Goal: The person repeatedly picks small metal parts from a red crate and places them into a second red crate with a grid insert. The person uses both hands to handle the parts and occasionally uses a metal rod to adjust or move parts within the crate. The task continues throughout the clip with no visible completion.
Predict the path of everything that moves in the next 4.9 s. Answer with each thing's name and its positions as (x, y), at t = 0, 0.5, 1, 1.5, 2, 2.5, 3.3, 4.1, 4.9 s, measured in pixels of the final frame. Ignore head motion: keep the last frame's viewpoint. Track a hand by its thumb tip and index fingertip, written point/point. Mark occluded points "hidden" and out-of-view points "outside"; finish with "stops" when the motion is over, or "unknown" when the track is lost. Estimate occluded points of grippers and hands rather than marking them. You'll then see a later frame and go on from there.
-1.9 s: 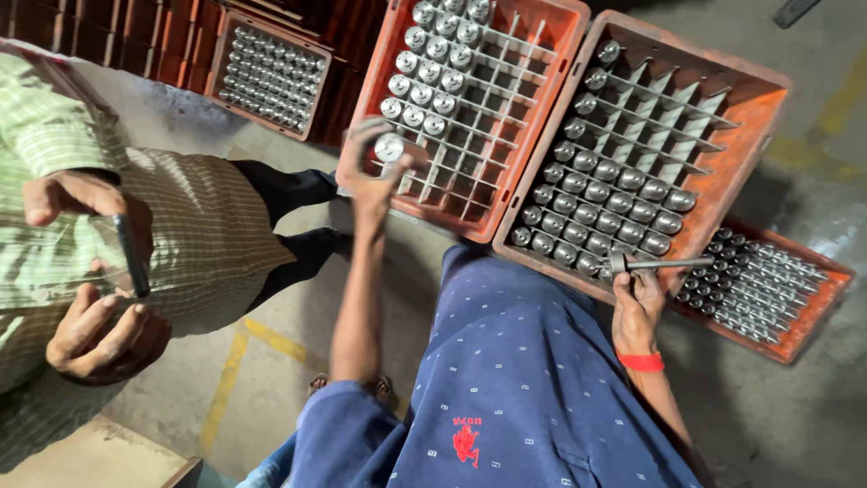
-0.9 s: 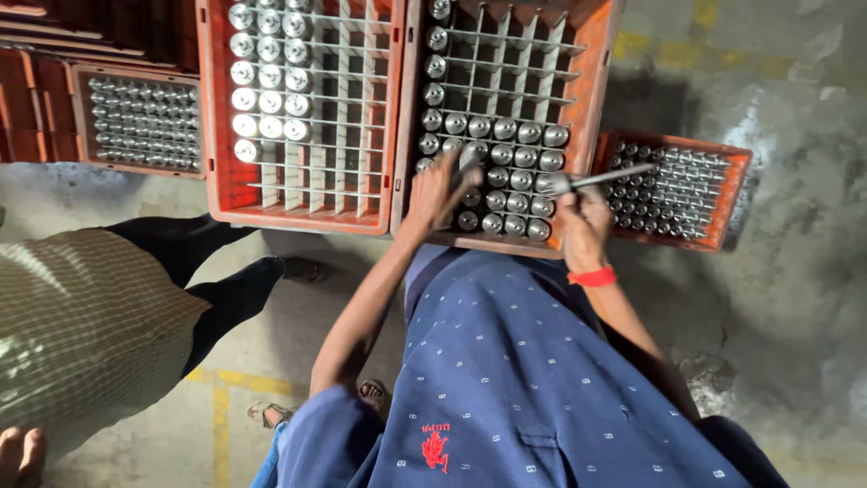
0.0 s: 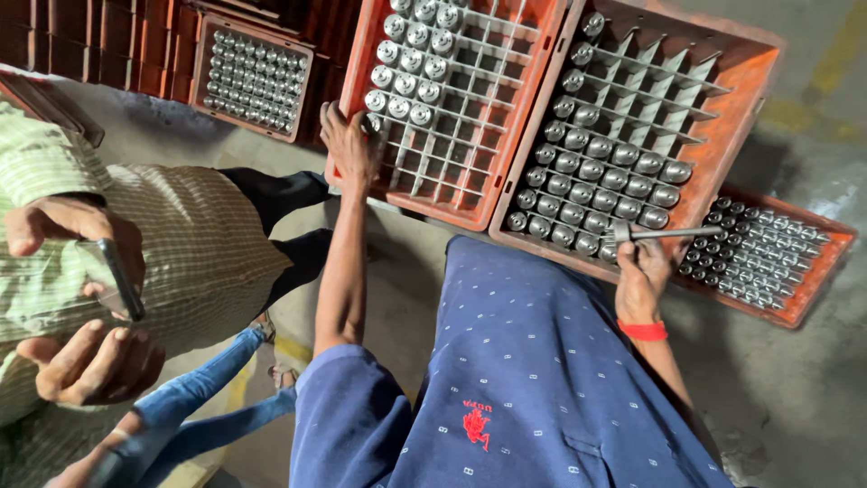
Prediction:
metal pin gauge with rod handle: (658, 233) (609, 213) (603, 233) (704, 229) (679, 258) (645, 239) (606, 234) (703, 264) (629, 225)
steel cylindrical part: (371, 125) (479, 174) (564, 256) (588, 148) (607, 122) stops
steel cylindrical part: (420, 115) (420, 115) (420, 115) (420, 115) (420, 115) (406, 123) (568, 255) (633, 131) (633, 131)
steel cylindrical part: (398, 107) (398, 107) (398, 107) (398, 107) (398, 107) (398, 107) (398, 107) (398, 107) (452, 154)
left hand: (380, 127)/(364, 100) (496, 186)/(488, 177) (560, 275)/(561, 251) (560, 166)/(556, 126) (443, 141)/(452, 110) (416, 139)/(393, 118) (557, 277)/(557, 253) (485, 142)/(493, 120) (486, 162)/(477, 170)
right hand: (620, 245)/(632, 229) (572, 234)/(576, 213) (574, 258)/(576, 231) (665, 232)/(675, 214) (640, 261)/(649, 246) (603, 249)/(614, 227) (577, 263)/(578, 237) (659, 269)/(670, 252) (592, 246)/(599, 221)

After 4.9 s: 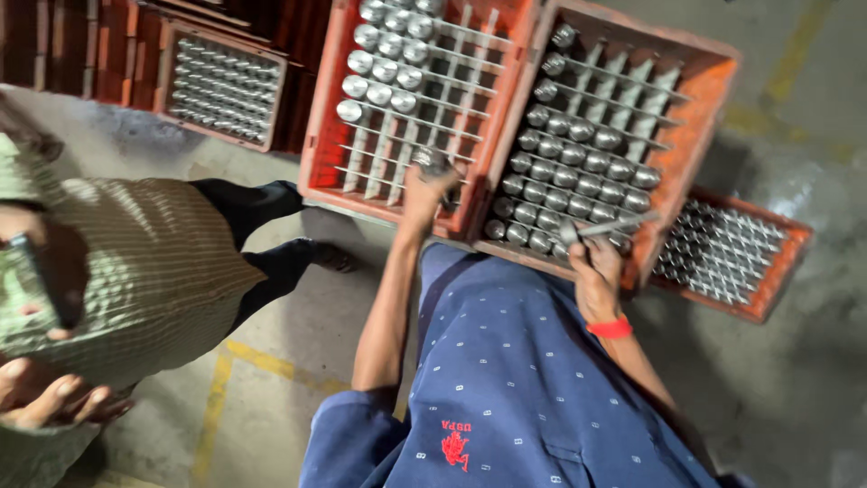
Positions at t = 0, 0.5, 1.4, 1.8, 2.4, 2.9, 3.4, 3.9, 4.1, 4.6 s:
metal pin gauge with rod handle: (604, 228) (592, 247) (664, 256) (635, 238) (594, 222) (587, 239) (677, 243) (663, 257) (649, 247) (623, 234)
steel cylindrical part: (429, 163) (544, 265) (629, 147) stops
steel cylindrical part: (349, 111) (349, 111) (349, 111) (343, 110) (488, 187) (553, 257) (621, 165) (654, 155) stops
steel cylindrical part: (402, 100) (402, 100) (402, 100) (402, 100) (402, 100) (402, 100) (402, 100) (402, 100) (402, 100) (392, 118)
left hand: (463, 169)/(455, 176) (540, 278)/(540, 252) (505, 144)/(515, 129) (348, 104)/(334, 84) (484, 199)/(476, 179) (541, 276)/(537, 250) (584, 178)/(599, 138) (462, 124)/(465, 104) (406, 107)/(384, 74) (431, 125)/(426, 112)
right hand: (570, 250)/(575, 224) (558, 275)/(563, 243) (629, 260)/(635, 244) (599, 248)/(610, 230) (554, 241)/(559, 220) (557, 266)/(561, 238) (633, 249)/(648, 231) (628, 259)/(634, 245) (610, 250)/(617, 239) (589, 247)/(599, 228)

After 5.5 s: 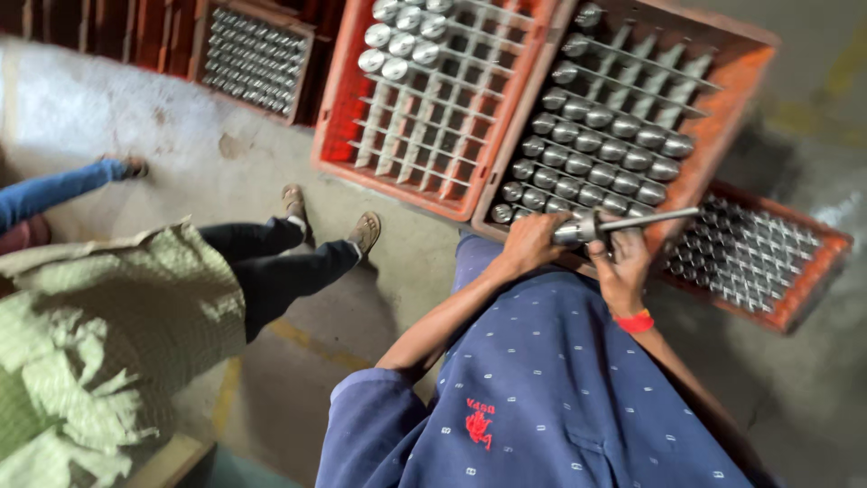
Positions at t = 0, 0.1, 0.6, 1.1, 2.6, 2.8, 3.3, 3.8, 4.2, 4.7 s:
metal pin gauge with rod handle: (634, 221) (620, 223) (694, 227) (675, 246) (684, 221) (688, 231) (680, 249) (640, 243) (600, 209) (649, 218)
steel cylindrical part: (566, 233) (566, 239) (585, 85) stops
steel cylindrical part: (394, 68) (394, 68) (394, 68) (394, 68) (575, 150) (604, 95) (611, 95) stops
steel cylindrical part: (371, 60) (371, 60) (371, 60) (371, 60) (371, 60) (371, 60) (371, 60) (364, 83) (525, 227) (569, 228)
left hand: (567, 249)/(574, 220) (568, 258)/(570, 231) (551, 106)/(577, 56) (425, 85)/(419, 50) (565, 171)/(562, 127) (569, 103)/(607, 69) (382, 78)/(372, 35) (390, 105)/(369, 81) (528, 240)/(525, 213) (572, 245)/(562, 208)
right hand: (592, 241)/(604, 214) (585, 249)/(593, 218) (644, 229)/(654, 212) (634, 246)/(642, 240) (634, 227)/(649, 206) (642, 235)/(656, 216) (638, 253)/(650, 236) (602, 250)/(613, 231) (559, 231)/(566, 208) (608, 235)/(615, 214)

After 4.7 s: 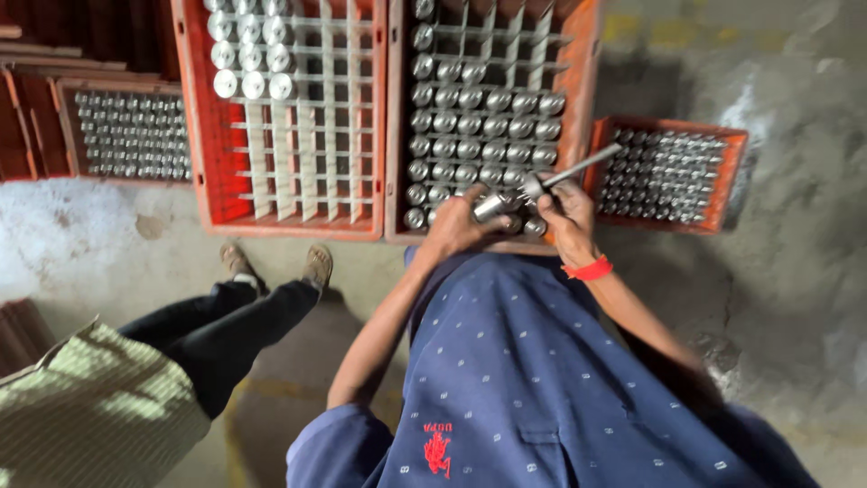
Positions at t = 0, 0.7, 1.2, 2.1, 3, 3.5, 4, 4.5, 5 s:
metal pin gauge with rod handle: (569, 169) (604, 196) (583, 191) (514, 200) (622, 203) (610, 192) (550, 179) (539, 206) (640, 186)
steel cylindrical part: (490, 207) (502, 73) stops
steel cylindrical part: (280, 85) (280, 85) (294, 85) (471, 231) (529, 75) stops
steel cylindrical part: (226, 83) (226, 83) (226, 83) (226, 83) (226, 83) (248, 82) (403, 181) (485, 243) (542, 95)
left hand: (508, 217)/(489, 185) (406, 106)/(397, 76) (334, 79)/(304, 51) (486, 241)/(476, 216) (408, 94)/(407, 73) (262, 63)/(256, 46) (449, 185)/(436, 171) (499, 263)/(498, 243) (533, 108)/(543, 57)
right hand: (538, 197)/(539, 175) (569, 210)/(572, 192) (549, 212)/(554, 190) (493, 235)/(491, 206) (591, 212)/(596, 193) (575, 211)/(581, 190) (519, 210)/(522, 184) (518, 248)/(509, 214) (603, 198)/(606, 180)

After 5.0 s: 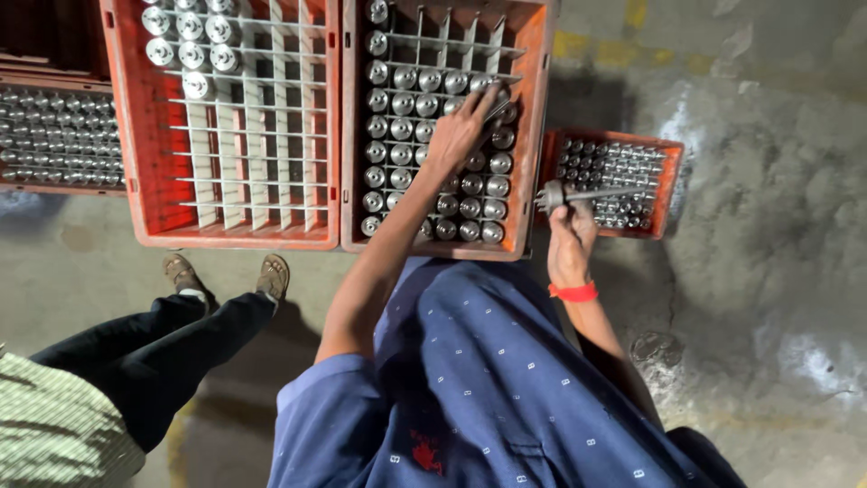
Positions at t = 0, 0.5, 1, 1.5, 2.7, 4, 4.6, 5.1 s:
metal pin gauge with rod handle: (591, 194) (577, 217) (546, 208) (488, 181) (564, 204) (491, 205) (574, 174) (575, 219)
steel cylindrical part: (497, 106) (512, 87) (512, 87) (512, 87) (512, 87) (512, 87) (512, 87) hidden
steel cylindrical part: (196, 85) (196, 85) (209, 86) (391, 213) (402, 24) stops
steel cylindrical part: (224, 57) (224, 57) (224, 57) (224, 57) (224, 57) (433, 232) (417, 29) hidden
left hand: (490, 118)/(498, 69) (332, 111)/(310, 93) (252, 80)/(216, 62) (422, 225)/(411, 200) (370, 75)/(379, 42) (446, 239)/(441, 208) (400, 47)/outside (265, 74)/(235, 27)
right hand: (557, 206)/(559, 188) (546, 229)/(550, 210) (515, 227)/(519, 207) (461, 220)/(461, 193) (533, 215)/(537, 196) (460, 237)/(461, 204) (542, 184)/(545, 165) (547, 226)/(551, 209)

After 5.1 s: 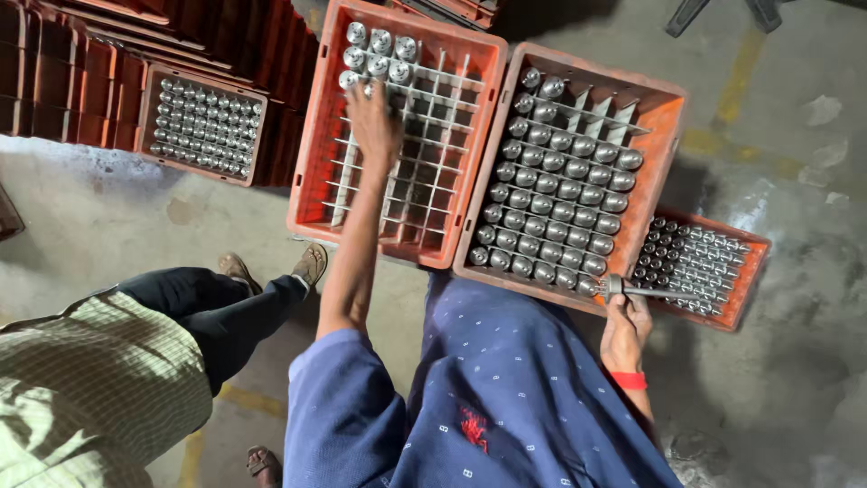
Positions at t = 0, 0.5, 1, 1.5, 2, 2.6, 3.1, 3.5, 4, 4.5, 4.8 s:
metal pin gauge with rod handle: (645, 291) (633, 293) (577, 233) (575, 252) (640, 270) (647, 280) (624, 278) (576, 246) (611, 247) (643, 283) (643, 294)
steel cylindrical part: (371, 88) (368, 106) (501, 259) (527, 273) (551, 116) (568, 117) stops
steel cylindrical part: (348, 80) (348, 80) (348, 80) (348, 80) (348, 80) (353, 83) (379, 152) (509, 274) (514, 257) (554, 91) (565, 96)
left hand: (389, 107)/(377, 66) (391, 116)/(363, 94) (501, 269)/(498, 249) (533, 289)/(518, 264) (525, 128)/(556, 97) (346, 72)/(339, 47) (416, 156)/(391, 130) (512, 287)/(508, 266) (534, 273)/(521, 239) (531, 119)/(556, 77) (429, 109)/(426, 72)
right hand: (614, 293)/(621, 277) (605, 299)/(613, 281) (539, 262)/(544, 234) (547, 278)/(549, 253) (604, 271)/(613, 254) (612, 285)/(617, 270) (594, 286)/(601, 267) (542, 275)/(544, 247) (575, 259)/(577, 243) (607, 278)/(611, 264) (608, 291)/(613, 274)

